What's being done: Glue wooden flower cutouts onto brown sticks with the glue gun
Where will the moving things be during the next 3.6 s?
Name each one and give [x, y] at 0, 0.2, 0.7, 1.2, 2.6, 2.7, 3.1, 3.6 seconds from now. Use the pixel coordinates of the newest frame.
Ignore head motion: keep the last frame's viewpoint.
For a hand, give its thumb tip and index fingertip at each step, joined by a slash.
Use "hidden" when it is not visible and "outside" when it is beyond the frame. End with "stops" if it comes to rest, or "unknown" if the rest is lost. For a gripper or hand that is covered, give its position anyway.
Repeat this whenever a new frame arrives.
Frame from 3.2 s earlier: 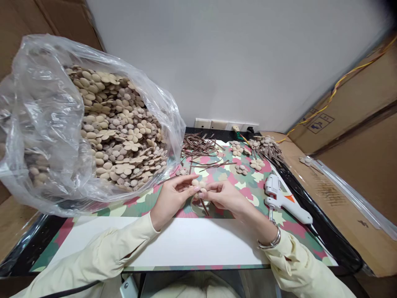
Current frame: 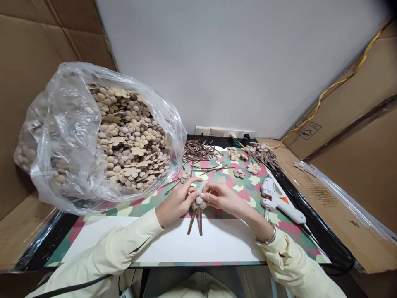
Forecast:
wooden flower with brown sticks attached: [198, 204] [197, 203] [248, 177] [269, 144] hidden hidden hidden hidden
wooden flower cutout: [239, 173] [239, 173] [239, 173] [239, 173] [201, 201] [202, 201] [196, 191] [200, 193]
white hot glue gun: [275, 199] [275, 199] [275, 199] [275, 199] [275, 199] [275, 199] [285, 195] [250, 225]
left hand: [199, 192]/[204, 181] [198, 190]/[200, 178] [195, 184]/[195, 180] [194, 180]/[193, 179] [204, 196]/[207, 202] [202, 193]/[205, 200] [197, 187]/[193, 192] [199, 190]/[196, 195]
right hand: [201, 194]/[203, 200] [199, 192]/[202, 199] [262, 176]/[257, 181] [273, 139]/[272, 140] [261, 205]/[250, 191] [288, 210]/[280, 193] [289, 205]/[291, 196] [235, 238]/[228, 239]

